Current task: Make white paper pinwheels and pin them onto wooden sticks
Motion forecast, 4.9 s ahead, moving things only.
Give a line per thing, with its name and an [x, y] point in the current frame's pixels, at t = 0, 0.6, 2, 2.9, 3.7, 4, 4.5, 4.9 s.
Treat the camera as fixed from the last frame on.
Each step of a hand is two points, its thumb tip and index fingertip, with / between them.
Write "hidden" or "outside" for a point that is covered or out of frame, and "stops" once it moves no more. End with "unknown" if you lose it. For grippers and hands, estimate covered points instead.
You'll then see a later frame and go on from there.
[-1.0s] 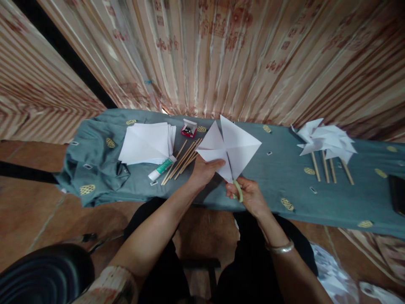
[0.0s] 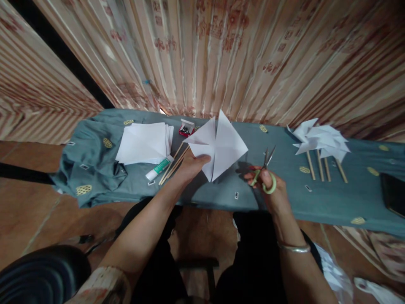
white paper square with diagonal slits: [216, 147] [229, 165] [209, 137] stops
scissors with light green handles: [264, 170] [261, 167] [227, 182] stops
left hand: [212, 158]/[206, 149] [216, 171]/[220, 170] [211, 145]/[202, 133] [215, 150]/[207, 137] stops
right hand: [260, 169]/[250, 169] [249, 172]/[249, 168] [222, 189]/[219, 189] [224, 189]/[219, 190] [223, 189]/[219, 190] [225, 190]/[220, 191] [223, 193]/[221, 191] [222, 194]/[221, 191]

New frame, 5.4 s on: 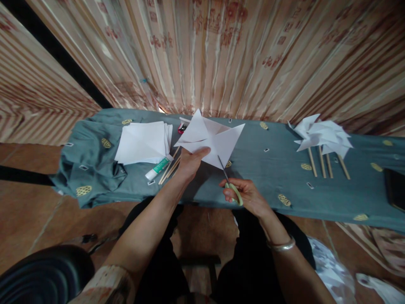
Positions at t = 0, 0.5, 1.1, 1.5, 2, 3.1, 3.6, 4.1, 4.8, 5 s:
white paper square with diagonal slits: [210, 139] [216, 142] [219, 145] [219, 146] [219, 147] [220, 148] [215, 146] [218, 163] [215, 164] [215, 164]
scissors with light green handles: [228, 182] [229, 181] [230, 180] [230, 180] [230, 180] [231, 181] [259, 186] [258, 165] [265, 166] [265, 166]
left hand: [214, 147]/[206, 137] [218, 152]/[210, 142] [220, 155]/[214, 148] [221, 155]/[214, 142] [222, 157]/[215, 145] [221, 158]/[215, 149] [217, 156]/[209, 146] [216, 170]/[211, 156] [171, 157]/[175, 151] [161, 167]/[161, 160]
right hand: [220, 194]/[221, 189] [220, 192]/[220, 188] [220, 190]/[221, 186] [220, 190]/[222, 187] [220, 188]/[224, 189] [221, 188]/[226, 191] [249, 189]/[250, 186] [261, 173]/[269, 165] [235, 167]/[234, 163] [230, 166]/[228, 163]

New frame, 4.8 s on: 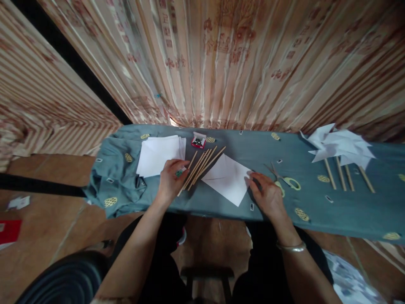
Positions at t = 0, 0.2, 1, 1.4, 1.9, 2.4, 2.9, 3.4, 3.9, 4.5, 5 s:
green and white glue stick: [178, 173] [177, 176] [228, 192] [259, 175] [248, 166] [246, 169] [246, 172] [247, 171] [241, 173] [242, 175] [243, 176]
white glue stick cap: hidden hidden [213, 197] [218, 190] [203, 179] [191, 169] [190, 160] stops
left hand: [188, 170]/[191, 165] [179, 179]/[178, 173] [218, 198]/[219, 193] [228, 190]/[229, 183] [216, 187]/[221, 184] [195, 170]/[195, 166] [191, 163]/[193, 156] [232, 197]/[237, 184] stops
right hand: [250, 179]/[248, 175] [244, 179]/[242, 174] [228, 193]/[224, 184] [259, 171]/[255, 174] [249, 163]/[247, 165] [246, 167]/[245, 167] [244, 170]/[244, 170] [242, 172]/[245, 169] [235, 176]/[239, 171] [237, 178]/[240, 171] [237, 179]/[240, 173]

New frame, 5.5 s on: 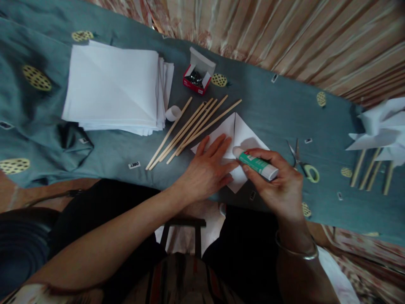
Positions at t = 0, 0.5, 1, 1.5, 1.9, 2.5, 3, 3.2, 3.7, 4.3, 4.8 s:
green and white glue stick: [254, 163] [249, 167] [246, 164] [251, 158] [254, 160] [253, 162] [250, 158] [250, 156] [250, 150] [262, 148] [257, 151]
right hand: [244, 166]/[248, 154] [241, 171]/[238, 158] [238, 168]/[235, 153] [241, 162]/[244, 147] [244, 162]/[246, 149] [241, 164]/[244, 152] [239, 162]/[241, 149] [237, 160]/[239, 149] [236, 155]/[242, 145] [250, 150]/[253, 146] [242, 154]/[246, 148]

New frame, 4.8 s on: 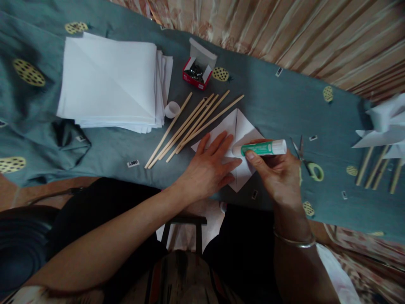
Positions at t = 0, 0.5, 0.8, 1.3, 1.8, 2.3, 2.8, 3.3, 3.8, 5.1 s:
green and white glue stick: [259, 149] [275, 141] [279, 145] [257, 144] [257, 148] [252, 152] [250, 158] [235, 163] [170, 118] [187, 124]
white glue stick cap: [171, 110] [171, 110] [171, 110] [173, 107] [220, 139] [223, 141] [221, 151] [210, 161] [149, 128] hidden
left hand: [229, 177]/[240, 163] [231, 179]/[241, 161] [218, 150]/[226, 133] [175, 110]/[180, 103] [220, 146]/[231, 131] [218, 148]/[227, 133] [217, 157]/[226, 146] [221, 168]/[227, 159] [166, 125]/[168, 117] [194, 148]/[205, 138]
right hand: [244, 152]/[248, 146] [285, 137]/[275, 139] [290, 140]/[278, 142] [262, 151]/[258, 142] [268, 145]/[253, 145] [260, 153]/[253, 146] [253, 159]/[249, 153] [237, 161]/[229, 157] [252, 171]/[244, 161] [240, 182]/[229, 169]

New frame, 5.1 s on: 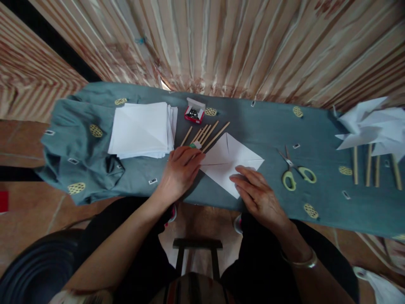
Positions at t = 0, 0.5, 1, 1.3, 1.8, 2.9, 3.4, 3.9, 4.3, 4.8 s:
green and white glue stick: [191, 148] [176, 141] [183, 143] [179, 144] stops
left hand: [198, 164]/[205, 156] [179, 146]/[179, 136] [191, 153]/[190, 136] [227, 192]/[229, 187] [229, 191]/[228, 184] [225, 174]/[225, 175] stops
right hand: [238, 189]/[228, 179] [237, 189]/[227, 179] [241, 188]/[230, 178] [244, 185]/[232, 175] [247, 181]/[235, 173] [239, 183]/[229, 171] [238, 182]/[229, 170] [239, 181]/[228, 167] [236, 176]/[226, 162] [235, 170]/[225, 161]

